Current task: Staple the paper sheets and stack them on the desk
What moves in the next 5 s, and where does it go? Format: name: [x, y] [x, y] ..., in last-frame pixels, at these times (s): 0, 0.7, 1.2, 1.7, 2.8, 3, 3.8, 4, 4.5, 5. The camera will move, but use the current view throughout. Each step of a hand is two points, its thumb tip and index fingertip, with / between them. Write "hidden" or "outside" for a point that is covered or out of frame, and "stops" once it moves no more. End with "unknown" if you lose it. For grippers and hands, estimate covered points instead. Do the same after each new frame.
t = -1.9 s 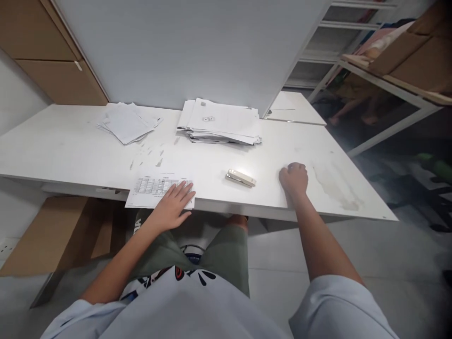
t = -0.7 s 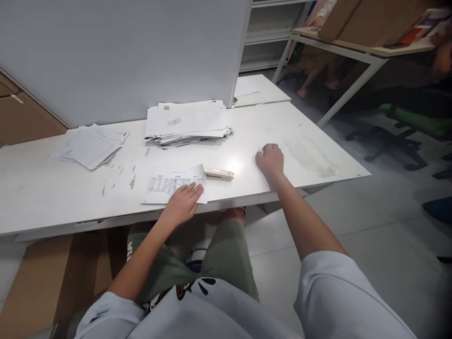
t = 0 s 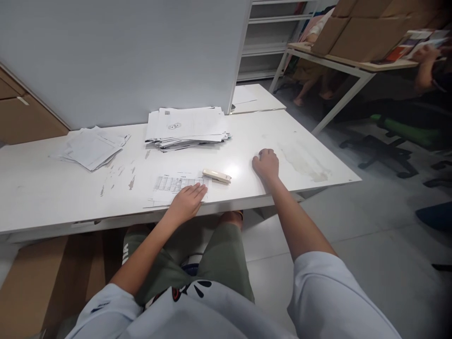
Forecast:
paper sheets with printed table: [177, 186] [172, 187] [175, 187] [187, 186] [193, 186] [192, 184] [194, 189] [192, 188] [113, 136] [190, 126]
left hand: [198, 200]/[207, 191] [190, 203]/[194, 190] [193, 204]/[205, 191] [211, 203]/[215, 193] [176, 200]/[168, 179] [174, 194]/[167, 174] [215, 160]/[216, 151] [200, 196]/[202, 176] [116, 156]/[117, 151] [193, 139]/[191, 125]

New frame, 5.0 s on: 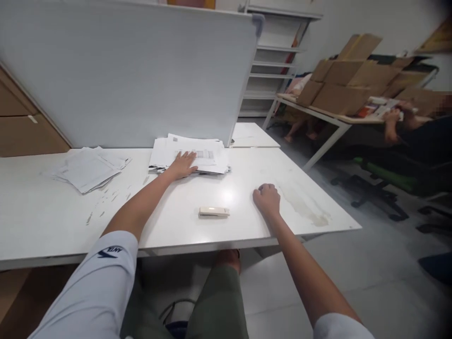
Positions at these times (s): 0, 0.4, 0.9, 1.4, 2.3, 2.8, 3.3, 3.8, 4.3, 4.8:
paper sheets with rectangular outline: hidden hidden [93, 173] [86, 174] [185, 210] [165, 217] [162, 225] [162, 225] [162, 225] [160, 218]
left hand: [198, 166]/[198, 153] [116, 181]/[103, 169] [93, 189]/[92, 187] [66, 185]/[79, 193] [181, 255]/[193, 234] [186, 243]/[186, 231] unknown
right hand: [260, 190]/[261, 190] [260, 192]/[261, 193] [260, 194]/[263, 194] [260, 194]/[263, 194] [226, 216]/[222, 207] [232, 219]/[228, 212] [252, 154]/[249, 151] [220, 150]/[219, 148] [228, 148]/[225, 141] [223, 225]/[220, 210]

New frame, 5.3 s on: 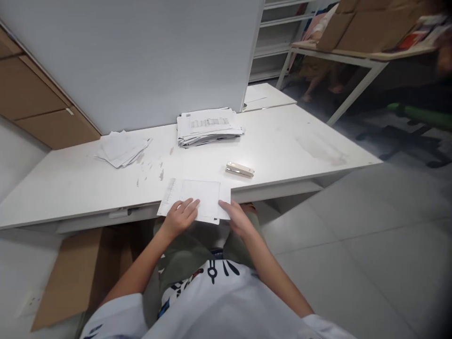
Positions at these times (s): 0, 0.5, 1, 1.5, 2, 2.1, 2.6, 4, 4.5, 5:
cream stapler: [240, 169] [240, 169] [240, 169] [236, 167] [230, 171] [232, 171] [226, 169] [229, 173] stops
paper sheets with rectangular outline: [195, 200] [197, 196] [193, 188] [207, 178] [204, 179] [198, 177] [198, 108] [210, 120] stops
left hand: [195, 211]/[198, 210] [204, 214]/[216, 209] [195, 197]/[212, 186] [209, 191]/[221, 182] [208, 191]/[218, 184] [198, 187]/[210, 182] [205, 122]/[211, 113] [127, 162]/[122, 166] [125, 162]/[113, 161] [123, 159]/[107, 160]
right hand: [217, 200]/[215, 198] [214, 202]/[217, 193] [224, 183]/[230, 172] [238, 171]/[230, 162] [234, 173]/[225, 170] [234, 173]/[225, 168] [228, 175]/[222, 167] [231, 178]/[225, 169] stops

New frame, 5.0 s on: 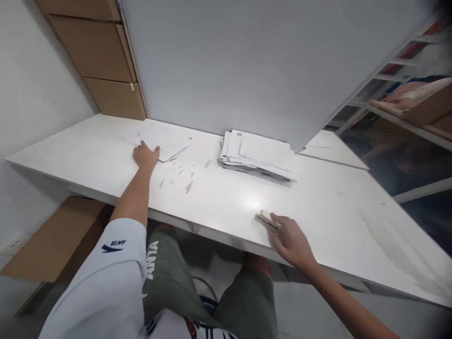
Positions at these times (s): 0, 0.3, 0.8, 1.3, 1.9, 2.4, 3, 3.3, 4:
cream stapler: [271, 222] [271, 223] [273, 223] [274, 222] [273, 220] [281, 212] [280, 212] [281, 214] [275, 211]
plain white paper sheets: hidden hidden [163, 143] [166, 143] [178, 146] [213, 200] [221, 209] [232, 211] [237, 210]
left hand: [159, 147]/[143, 141] [161, 150]/[148, 142] [158, 149]/[159, 146] [166, 149]/[161, 146] [185, 160]/[183, 165] [250, 235]/[249, 229] [247, 230]/[255, 220] [257, 234]/[267, 226] [249, 231]/[259, 221]
right hand: [273, 231]/[269, 215] [274, 232]/[271, 216] [274, 232]/[270, 215] [276, 232]/[272, 215] [274, 226]/[268, 213] [278, 215]/[283, 202] [280, 213]/[274, 201] [284, 212]/[275, 203] [277, 210]/[271, 200]

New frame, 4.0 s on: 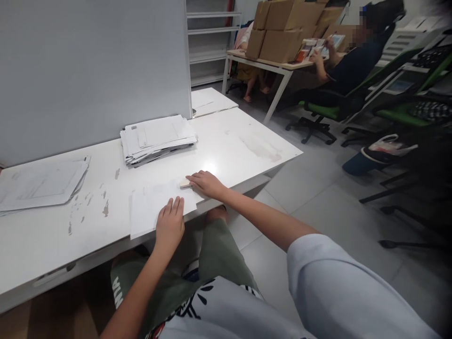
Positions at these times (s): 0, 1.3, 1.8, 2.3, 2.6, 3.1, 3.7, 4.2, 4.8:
plain white paper sheets: [161, 205] [159, 139] stops
left hand: [178, 214]/[183, 199] [98, 167]/[82, 158] [81, 204]/[75, 199] [87, 201]/[83, 197] [84, 204]/[82, 197] [81, 207]/[82, 199] [76, 209]/[77, 200] [73, 209]/[76, 205] [69, 209]/[72, 209]
right hand: [190, 183]/[185, 178] [194, 180]/[193, 176] [200, 186]/[197, 180] stops

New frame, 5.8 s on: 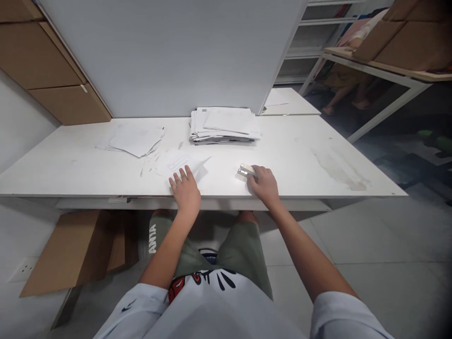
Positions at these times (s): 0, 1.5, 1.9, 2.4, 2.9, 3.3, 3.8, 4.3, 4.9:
paper sheets with faint print: [181, 167] [193, 179] [193, 176] [196, 182] [195, 183] [195, 185] [201, 185] stops
left hand: [190, 184]/[187, 165] [209, 189]/[213, 184] [213, 186]/[216, 181] [219, 199]/[218, 189] [218, 201]/[220, 198] [215, 201]/[211, 182] [215, 207]/[220, 192] [209, 210]/[211, 185] [209, 206]/[210, 188]

